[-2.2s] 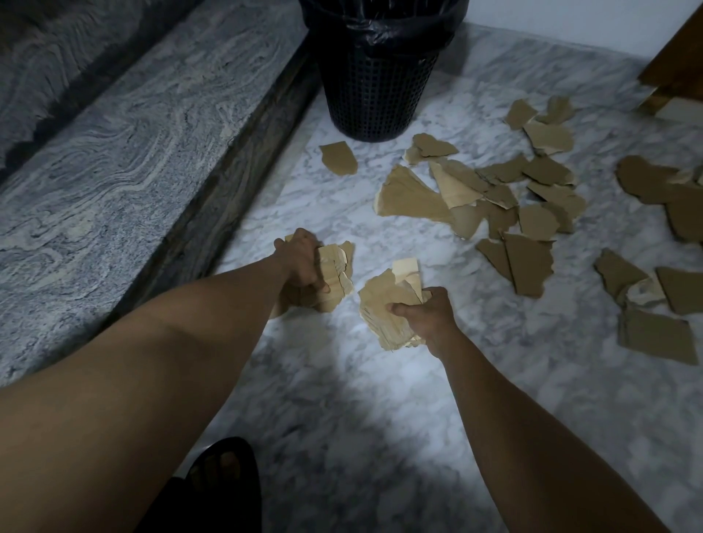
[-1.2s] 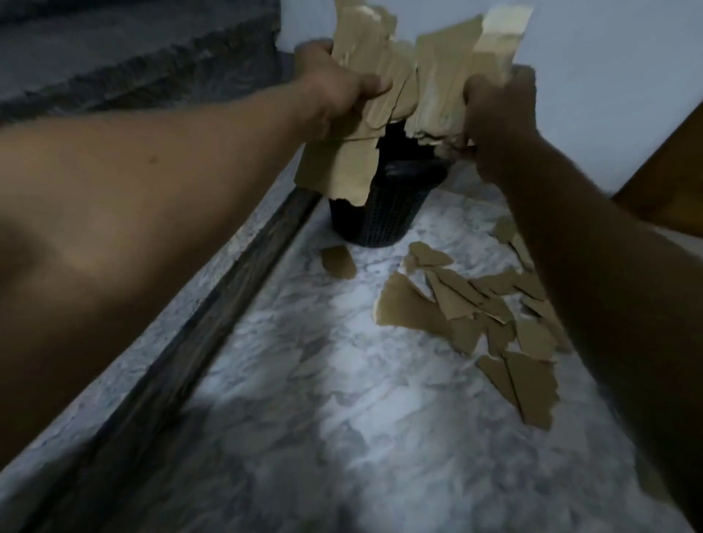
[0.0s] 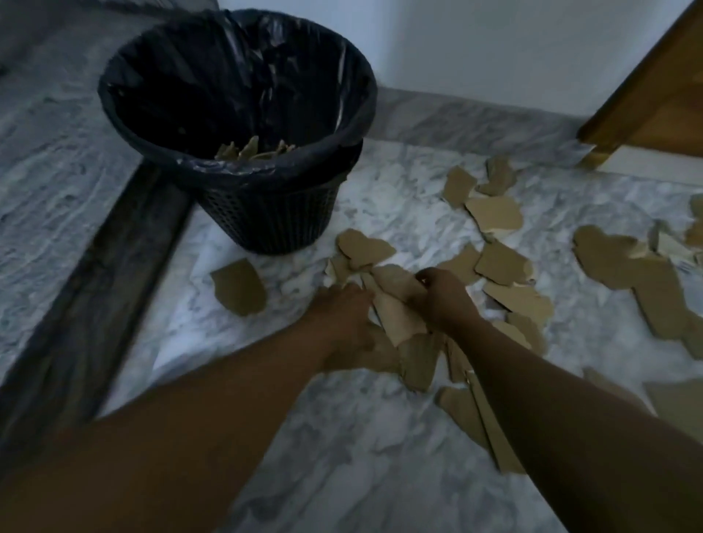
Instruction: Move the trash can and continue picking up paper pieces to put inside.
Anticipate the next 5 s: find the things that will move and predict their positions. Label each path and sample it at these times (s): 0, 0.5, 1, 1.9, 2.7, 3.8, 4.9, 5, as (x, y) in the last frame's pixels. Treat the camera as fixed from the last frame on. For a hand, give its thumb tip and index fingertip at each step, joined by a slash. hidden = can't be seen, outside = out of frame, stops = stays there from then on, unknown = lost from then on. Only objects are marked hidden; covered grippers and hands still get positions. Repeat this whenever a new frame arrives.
bunch of torn cardboard pieces: (368, 349) (368, 340) (371, 342) (269, 309) (282, 294) (388, 274) (372, 299) (390, 310)
bunch of torn cardboard pieces: (398, 302) (391, 313) (393, 313) (412, 315) (354, 329) (402, 378) (448, 385) (494, 400)
left hand: (379, 342)/(375, 294) (367, 385)/(347, 330) (359, 340)/(359, 291) (277, 297)/(250, 261) (281, 276)/(262, 269) (392, 261)/(356, 240) (376, 283)/(355, 254) (394, 292)/(373, 258)
right hand: (410, 295)/(417, 276) (381, 305)/(383, 283) (378, 302)/(389, 291) (418, 289)/(420, 306) (348, 350)/(363, 313) (392, 343)/(401, 348) (448, 356)/(458, 359) (489, 353)/(498, 356)

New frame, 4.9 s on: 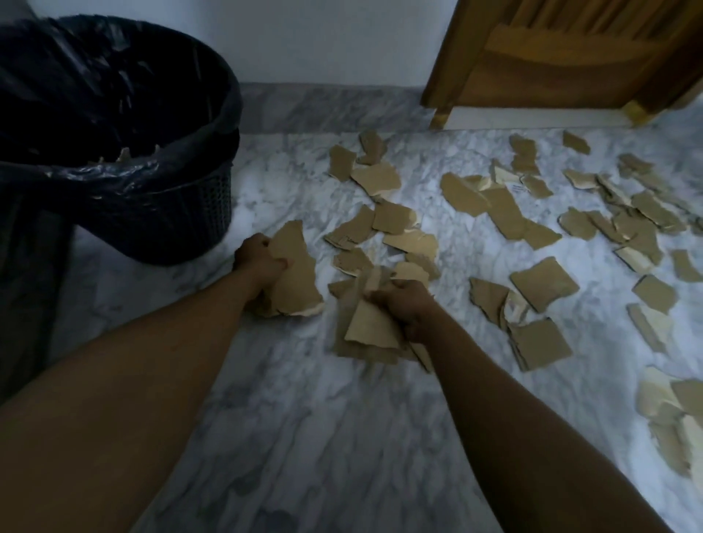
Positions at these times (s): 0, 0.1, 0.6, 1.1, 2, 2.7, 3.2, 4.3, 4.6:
bunch of torn cardboard pieces: (291, 273) (308, 276) (348, 328) (337, 329) (319, 323) (321, 324) (350, 314) (351, 328) (354, 327)
bunch of torn cardboard pieces: (371, 319) (407, 317) (438, 342) (404, 367) (395, 319) (405, 321) (415, 328) (411, 297) (401, 256)
left hand: (291, 258)/(265, 239) (309, 260)/(282, 238) (366, 314)/(346, 290) (348, 315)/(332, 290) (331, 305)/(306, 284) (329, 306)/(310, 290) (366, 304)/(362, 273) (362, 315)/(347, 293) (367, 315)/(353, 289)
right hand: (365, 296)/(375, 297) (394, 282)/(403, 285) (423, 316)/(441, 316) (385, 341)/(393, 331) (382, 290)/(398, 287) (387, 301)/(399, 287) (406, 298)/(412, 301) (388, 285)/(399, 259) (374, 232)/(395, 236)

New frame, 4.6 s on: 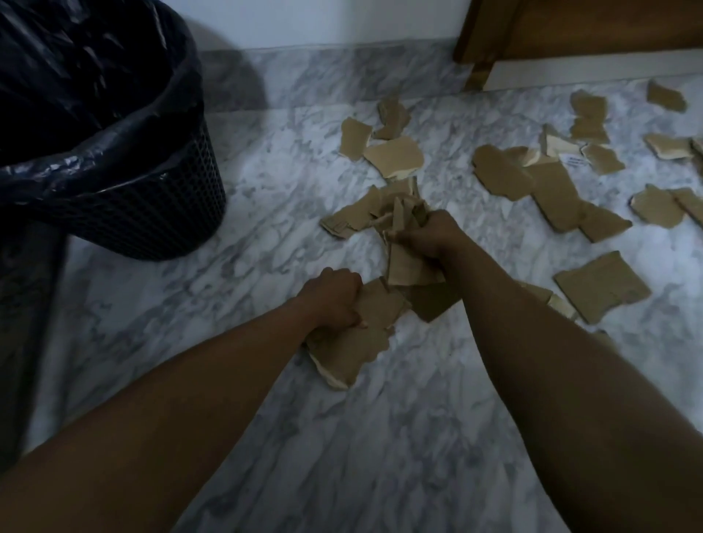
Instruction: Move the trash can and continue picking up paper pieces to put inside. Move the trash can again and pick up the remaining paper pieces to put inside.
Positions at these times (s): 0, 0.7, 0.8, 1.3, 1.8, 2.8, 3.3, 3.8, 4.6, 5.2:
black trash can with liner: (108, 126) (108, 126) (108, 126) (108, 126) (108, 126) (108, 126) (97, 145) (131, 130) outside (612, 5)
bunch of torn cardboard pieces: (356, 333) (353, 281) (350, 276) (350, 289) (344, 242) outside outside hidden hidden hidden
bunch of torn cardboard pieces: (413, 253) (427, 273) (425, 280) (413, 283) (399, 277) outside (40, 136) hidden hidden hidden
left hand: (368, 322)/(356, 290) (362, 269)/(352, 238) (358, 264)/(347, 234) (359, 270)/(343, 248) (336, 234)/(333, 201) outside outside outside (603, 30)/outside (538, 50)/(535, 23)
right hand: (378, 226)/(408, 227) (396, 256)/(410, 242) (392, 260)/(411, 242) (386, 269)/(402, 257) (375, 224)/(405, 218) outside (42, 48)/(71, 55) (182, 115)/(187, 111) outside (670, 59)/(656, 81)

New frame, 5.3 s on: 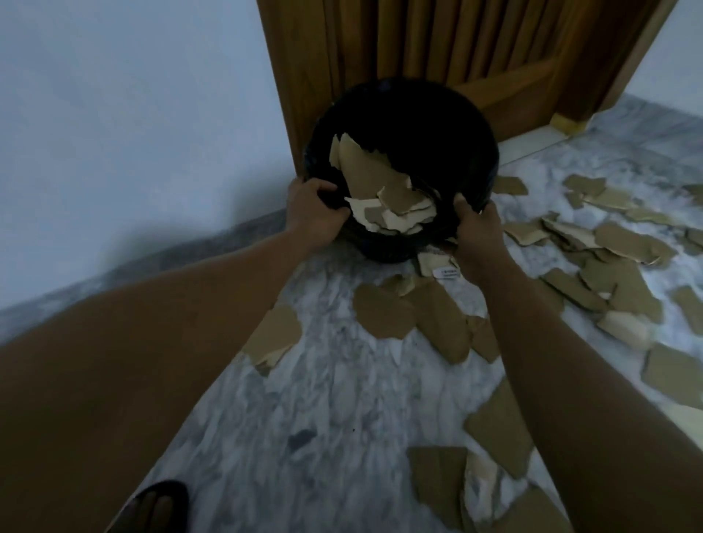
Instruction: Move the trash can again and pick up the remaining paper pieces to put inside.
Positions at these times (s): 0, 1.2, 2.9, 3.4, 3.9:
black trash can with liner: (401, 167) (404, 188) stops
bunch of torn cardboard pieces: (438, 481) (445, 479) (420, 406) (441, 393) (437, 432)
bunch of torn cardboard pieces: (529, 514) (523, 531) (497, 403) (504, 421) (513, 441)
left hand: (349, 208)/(334, 188) (457, 482)/(446, 432) (411, 405)/(431, 356) (433, 421)/(445, 378) (427, 469)/(449, 391)
right hand: (457, 195)/(459, 198) (494, 513)/outside (520, 392)/(550, 419) unknown

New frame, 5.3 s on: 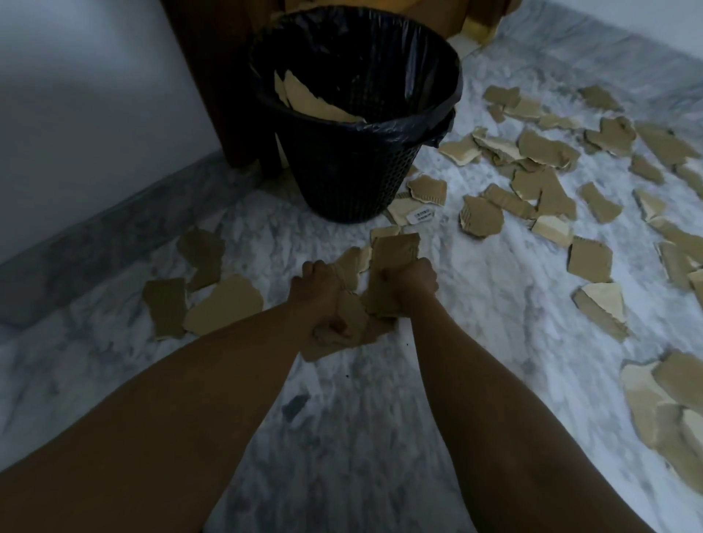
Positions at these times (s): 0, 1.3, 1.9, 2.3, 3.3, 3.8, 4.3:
bunch of torn cardboard pieces: (343, 321) (274, 338) (206, 345) (209, 343) (339, 278) (432, 233) outside
bunch of torn cardboard pieces: (390, 273) (338, 273) (269, 267) (214, 254) (406, 242) (556, 233) outside
left hand: (352, 330)/(328, 281) (269, 325)/(233, 296) (204, 325)/(146, 298) (214, 323)/(153, 296) unknown
right hand: (386, 261)/(412, 267) (324, 265)/(367, 265) (256, 263)/(274, 270) (188, 254)/(227, 250) unknown

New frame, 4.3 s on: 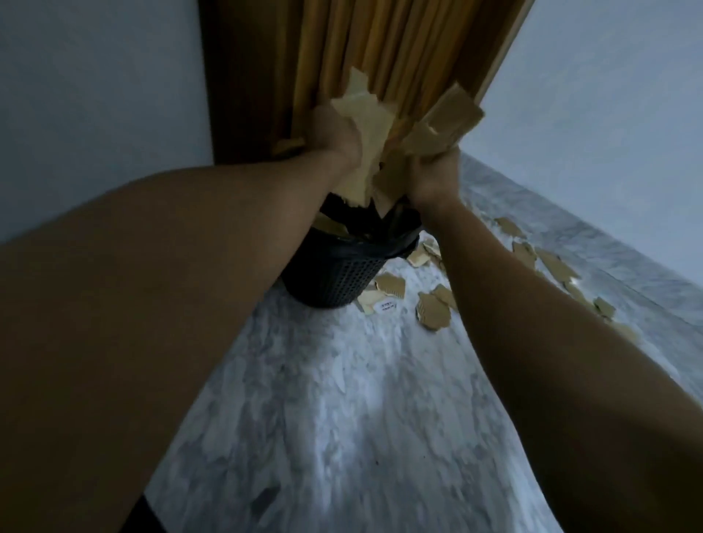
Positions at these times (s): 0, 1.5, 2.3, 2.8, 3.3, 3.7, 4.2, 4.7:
black trash can with liner: (343, 251) (532, 127) (545, 143) (479, 152) (466, 159) stops
ribbed cardboard piece: (453, 299) (453, 299) (453, 299) (453, 299) (453, 299) (453, 299) (445, 292) (456, 281)
left hand: (347, 120)/(333, 115) (486, 132)/(476, 123) (488, 140)/(492, 137) (443, 149)/(437, 146) (446, 138)/(442, 142) (419, 227)/(414, 218) (402, 276)/(404, 271) (404, 276)/(402, 272)
right hand: (406, 144)/(419, 142) (534, 173)/(530, 169) (544, 195)/(563, 186) (492, 178)/(501, 180) (484, 163)/(489, 166) (444, 262)/(451, 265) (440, 288)/(452, 287) (444, 289)/(456, 289)

